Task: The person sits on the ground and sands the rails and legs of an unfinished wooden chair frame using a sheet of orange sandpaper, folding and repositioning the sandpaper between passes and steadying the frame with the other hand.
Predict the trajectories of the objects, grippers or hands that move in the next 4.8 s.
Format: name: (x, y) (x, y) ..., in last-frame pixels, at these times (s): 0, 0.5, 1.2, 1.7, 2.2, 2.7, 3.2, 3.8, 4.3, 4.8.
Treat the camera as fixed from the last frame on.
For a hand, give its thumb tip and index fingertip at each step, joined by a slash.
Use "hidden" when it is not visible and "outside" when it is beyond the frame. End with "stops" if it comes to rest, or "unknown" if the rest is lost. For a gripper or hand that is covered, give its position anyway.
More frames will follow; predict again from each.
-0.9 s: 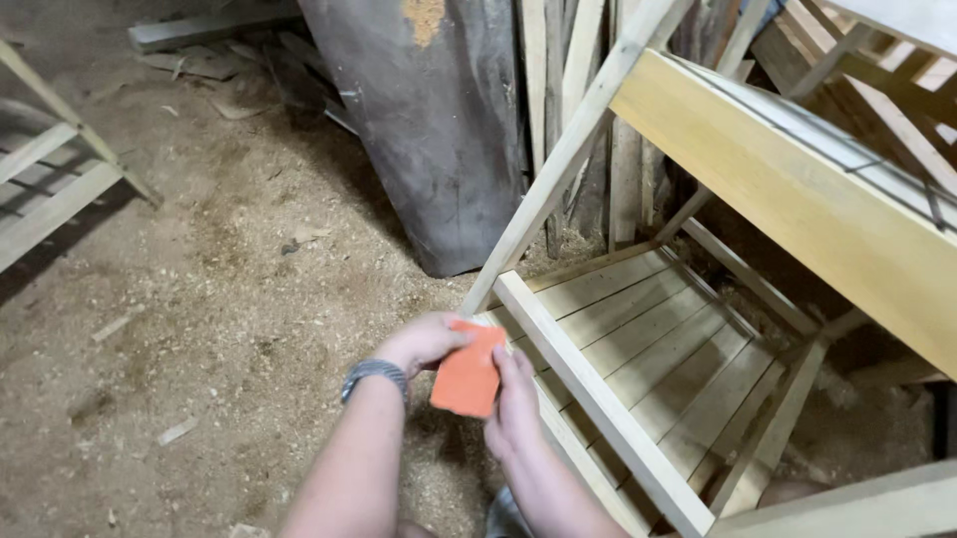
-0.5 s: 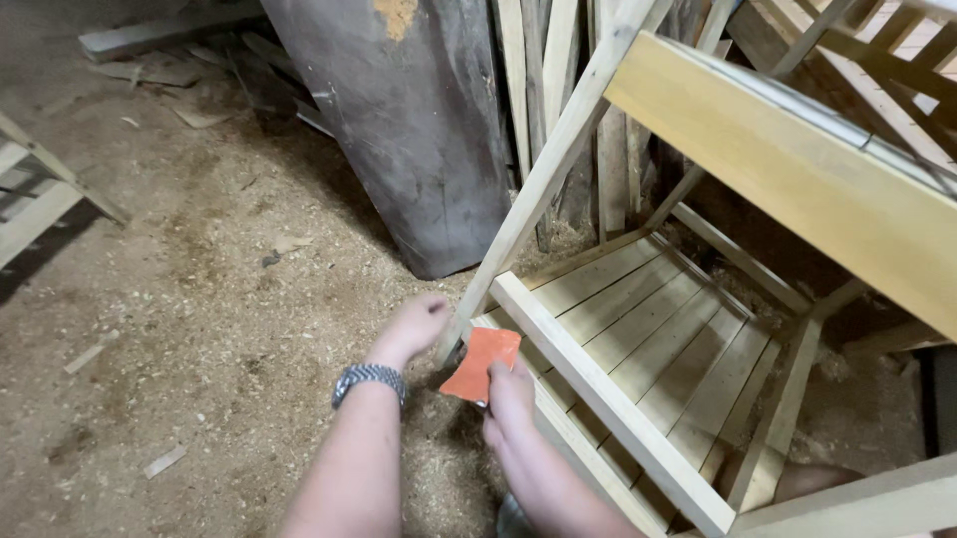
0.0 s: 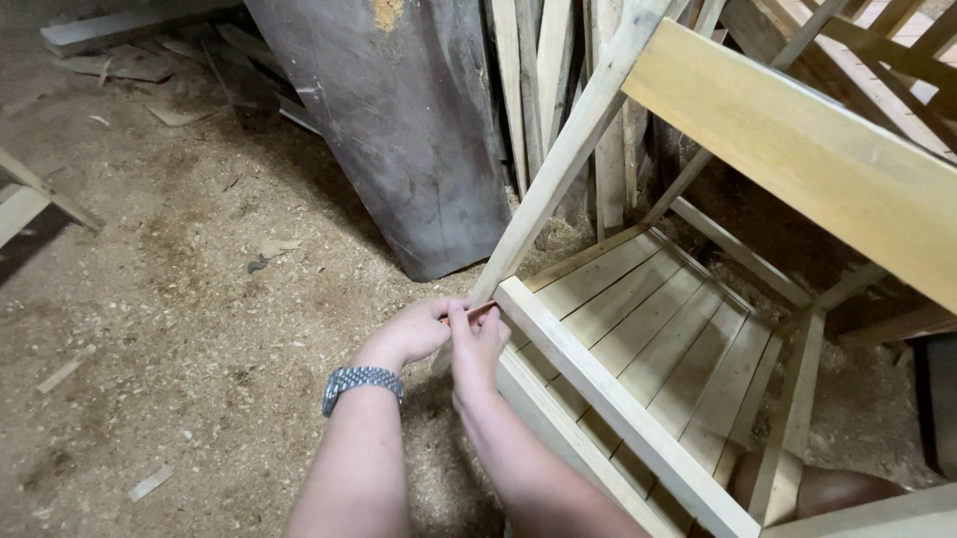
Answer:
orange sandpaper sheet: (477, 312) (494, 331) (485, 328) (476, 312) (479, 308) (486, 305) (470, 317) (484, 308) (474, 316) (464, 323)
left hand: (467, 319)/(484, 314) (482, 332)/(504, 327) (471, 308)/(487, 283) (477, 297)/(497, 286) (479, 283)/(491, 299) (475, 301)/(481, 309) (480, 292)/(497, 290) (476, 296)/(483, 314) (479, 299)/(489, 303) (477, 289)/(487, 314)
right hand: (456, 302)/(467, 309) (477, 329)/(492, 314) (481, 331)/(491, 322) (462, 304)/(474, 294) (460, 310)/(469, 302) (467, 307)/(467, 303) (465, 307)/(482, 286) (465, 308)/(466, 295) (463, 292)/(463, 290) (458, 299)/(457, 294)

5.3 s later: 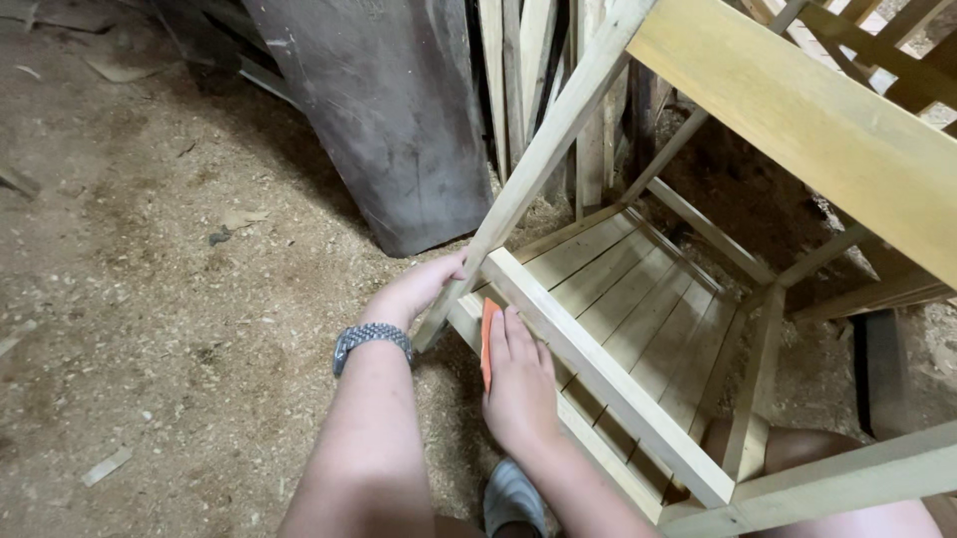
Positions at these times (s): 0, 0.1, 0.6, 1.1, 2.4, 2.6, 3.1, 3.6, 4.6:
orange sandpaper sheet: (489, 341) (488, 336) (488, 309) (472, 300) (444, 302) (461, 293) (455, 292) (460, 286) (456, 332)
left hand: (466, 263)/(472, 278) (466, 265)/(475, 259) (468, 258)/(472, 283) (467, 270)/(475, 293) (472, 265)/(458, 283) (465, 272)/(458, 293) (467, 276)/(453, 288) (470, 256)/(465, 284) (447, 306)/(433, 302)
right hand: (501, 372)/(501, 311) (504, 372)/(501, 308) (481, 321)/(491, 293) (460, 295)/(457, 283) (440, 303)/(476, 270) (453, 307)/(449, 294) (458, 306)/(461, 286) (447, 301)/(457, 295) (527, 444)/(516, 406)

